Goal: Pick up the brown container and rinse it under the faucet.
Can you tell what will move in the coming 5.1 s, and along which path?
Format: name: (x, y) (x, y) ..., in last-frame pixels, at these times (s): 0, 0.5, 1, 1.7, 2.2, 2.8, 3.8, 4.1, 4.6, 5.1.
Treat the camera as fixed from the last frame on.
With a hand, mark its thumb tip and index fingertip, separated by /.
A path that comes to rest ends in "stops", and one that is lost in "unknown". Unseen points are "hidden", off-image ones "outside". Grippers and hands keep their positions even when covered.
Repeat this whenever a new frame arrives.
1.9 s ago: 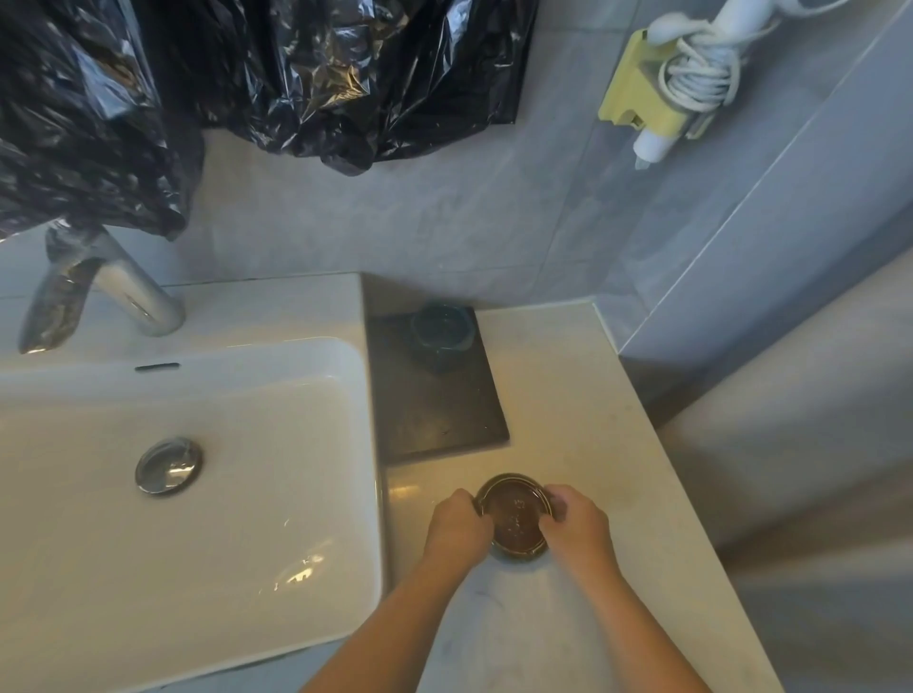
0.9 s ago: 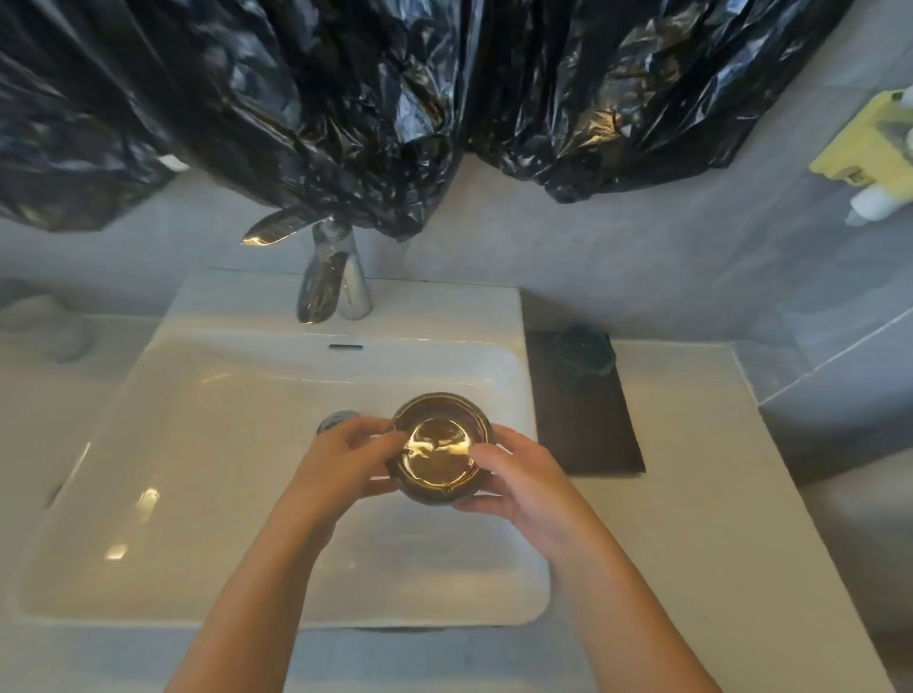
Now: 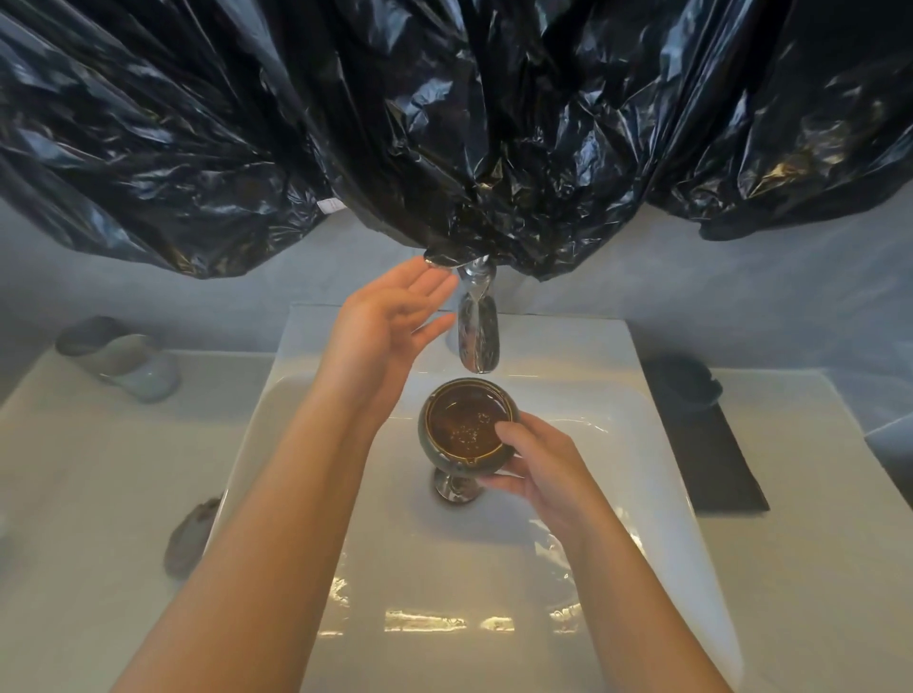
brown ceramic bowl: (468, 426) (472, 436) (466, 435) (473, 445) (470, 449) (461, 444) (463, 439) (477, 434) (462, 440) (468, 439)
left hand: (439, 308)/(439, 261) (431, 471)/(453, 448) (454, 476)/(442, 471) (490, 489)/(466, 481) (479, 424)/(492, 420) (456, 393)/(497, 410) (452, 392)/(492, 407) (491, 441)/(502, 422) (437, 392)/(457, 408) (419, 402)/(446, 406)
right hand: (495, 429)/(487, 414) (496, 437)/(483, 419) (483, 435)/(475, 408) (488, 409)/(461, 415) (483, 399)/(455, 422) (461, 414)/(450, 396) (463, 406)/(450, 393) (487, 395)/(471, 417) (484, 394)/(453, 410) (496, 407)/(474, 410)

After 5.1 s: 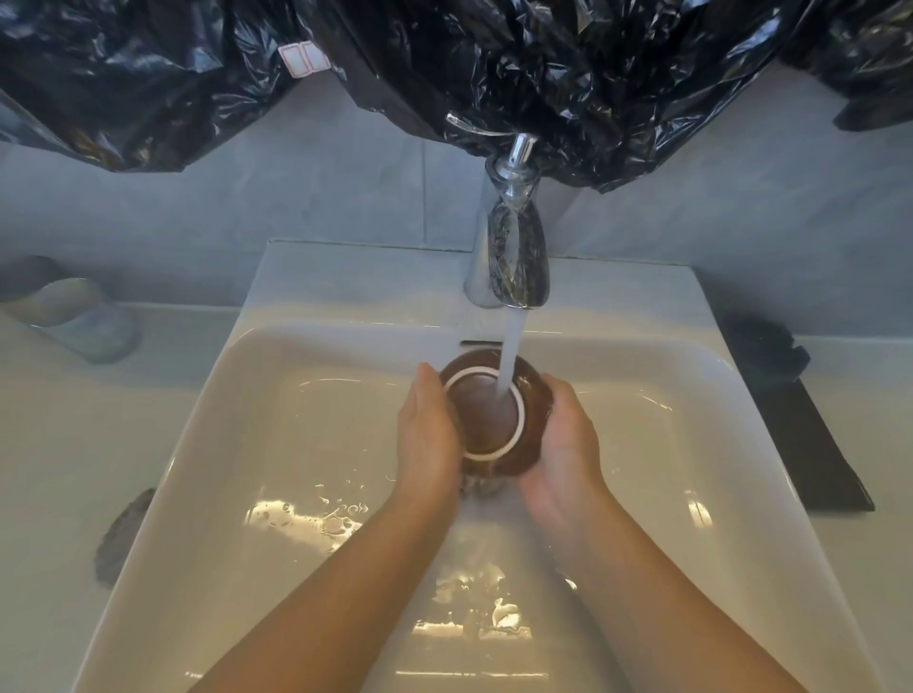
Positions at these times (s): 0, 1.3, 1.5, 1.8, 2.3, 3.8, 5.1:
brown ceramic bowl: (492, 412) (473, 395) (484, 392) (493, 395) (496, 398) (488, 409) (504, 397)
left hand: (428, 361)/(463, 369) (443, 353)/(504, 358) (427, 362)/(491, 357) (419, 397)/(464, 365) (463, 451)/(480, 445) (509, 469)/(537, 396) (508, 451)/(506, 431)
right hand: (530, 370)/(501, 374) (511, 375)/(519, 360) (529, 374)/(512, 395) (537, 362)/(522, 358) (530, 364)/(519, 359) (518, 369)/(465, 371) (544, 353)/(476, 358)

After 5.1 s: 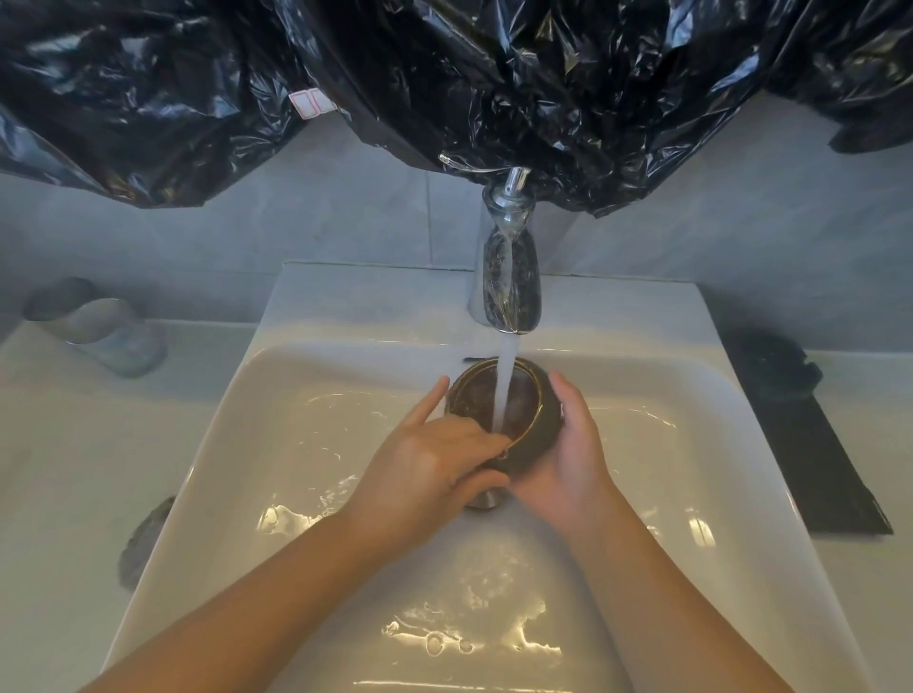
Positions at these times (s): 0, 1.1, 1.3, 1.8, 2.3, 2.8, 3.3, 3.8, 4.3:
brown ceramic bowl: (504, 414) (497, 433) (493, 418) (510, 426) (504, 429) (508, 424) (484, 411) (495, 432) (499, 427)
left hand: (506, 468)/(505, 448) (505, 493)/(530, 442) (503, 467)/(490, 451) (504, 483)/(514, 417) (494, 492)/(506, 432) (516, 471)/(504, 459) (524, 453)/(507, 449) (511, 483)/(512, 468) (481, 485)/(454, 463)
right hand: (544, 372)/(477, 376) (530, 381)/(468, 395) (535, 379)/(475, 381) (545, 375)/(486, 384) (539, 375)/(480, 391) (544, 378)/(493, 389) (524, 378)/(471, 392) (523, 380)/(480, 385) (527, 379)/(476, 378)

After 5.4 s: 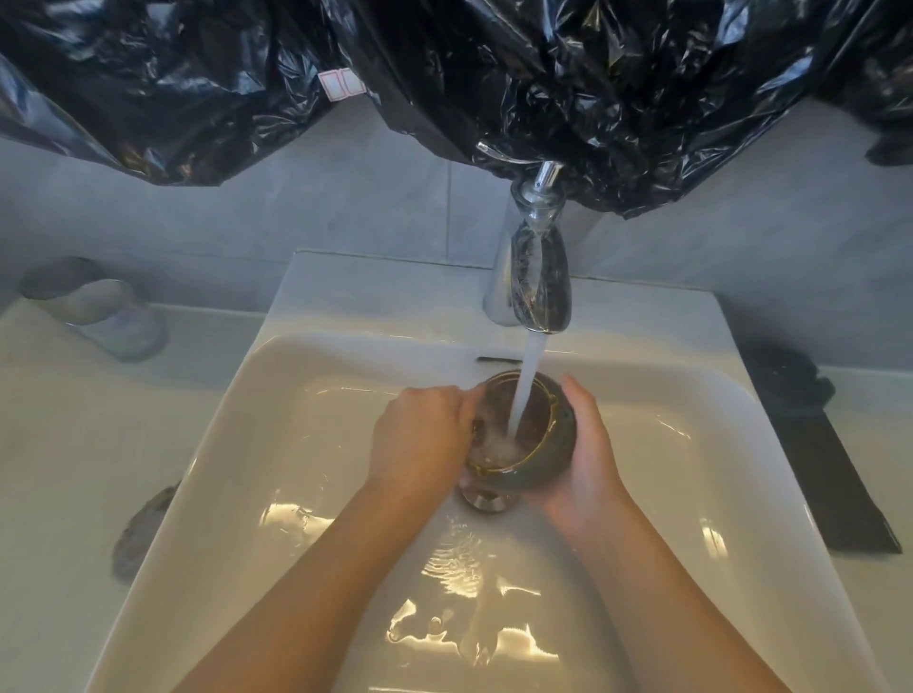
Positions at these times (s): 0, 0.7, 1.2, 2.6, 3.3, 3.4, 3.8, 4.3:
brown ceramic bowl: (519, 430) (498, 425) (483, 435) (488, 434) (486, 439) (490, 426) (517, 404) (520, 429)
left hand: (476, 382)/(456, 426) (455, 403)/(454, 405) (459, 400)/(460, 382) (475, 412)/(487, 397) (453, 413)/(477, 393) (454, 414)/(475, 389) (477, 410)/(490, 381) (528, 410)/(535, 357)
right hand: (558, 373)/(502, 385) (498, 426)/(498, 400) (502, 420)/(490, 390) (475, 455)/(498, 408) (503, 424)/(488, 386) (493, 417)/(490, 381) (541, 391)/(539, 369) (509, 399)/(492, 406)

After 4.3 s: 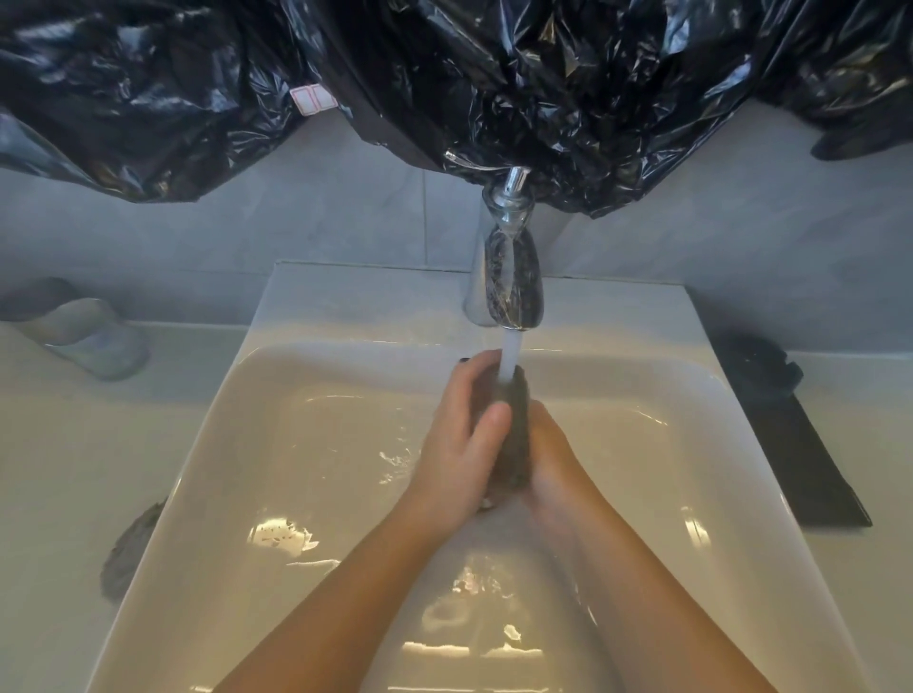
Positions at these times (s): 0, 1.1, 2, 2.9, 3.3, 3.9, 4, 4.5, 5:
brown ceramic bowl: (502, 426) (501, 411) (488, 411) (484, 442) (486, 435) (486, 441) (493, 446) (495, 445) (484, 436)
left hand: (507, 406)/(512, 355) (492, 393)/(480, 355) (504, 407)/(519, 408) (448, 389)/(484, 409) (455, 379)/(488, 403) (462, 382)/(493, 411) (470, 384)/(501, 412) (476, 380)/(505, 409) (463, 377)/(497, 408)
right hand: (492, 397)/(475, 405) (533, 370)/(491, 373) (520, 368)/(469, 382) (559, 478)/(516, 481) (505, 498)/(489, 475) (474, 531)/(466, 456) (466, 546)/(457, 453) (466, 516)/(468, 444) (460, 505)/(464, 455)

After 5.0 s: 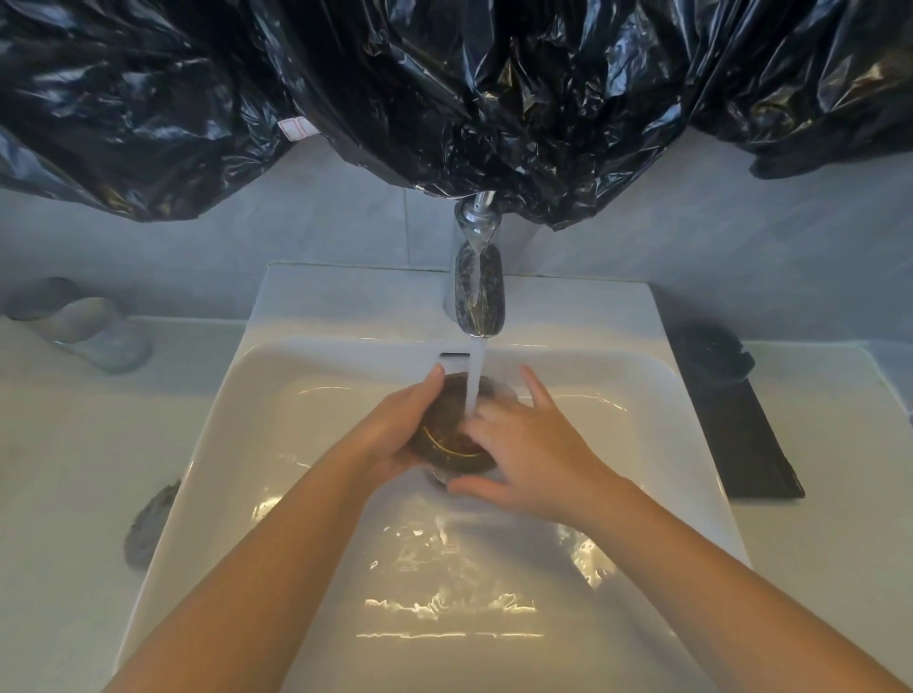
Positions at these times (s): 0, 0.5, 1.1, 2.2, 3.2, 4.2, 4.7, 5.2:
brown ceramic bowl: (461, 423) (461, 431) (476, 423) (469, 444) (467, 425) (459, 422) (455, 439) (454, 440)
left hand: (442, 371)/(473, 398) (446, 373)/(475, 399) (469, 371)/(491, 398) (451, 398)/(473, 417) (428, 282)/(412, 202) (421, 436)/(432, 390) (420, 442)/(415, 403) (415, 441)/(420, 406)
right hand: (437, 484)/(442, 440) (435, 481)/(431, 454) (439, 477)/(439, 447) (465, 485)/(482, 465) (486, 413)/(474, 407) (474, 438)/(463, 388) (461, 438)/(470, 393) (456, 454)/(461, 404)

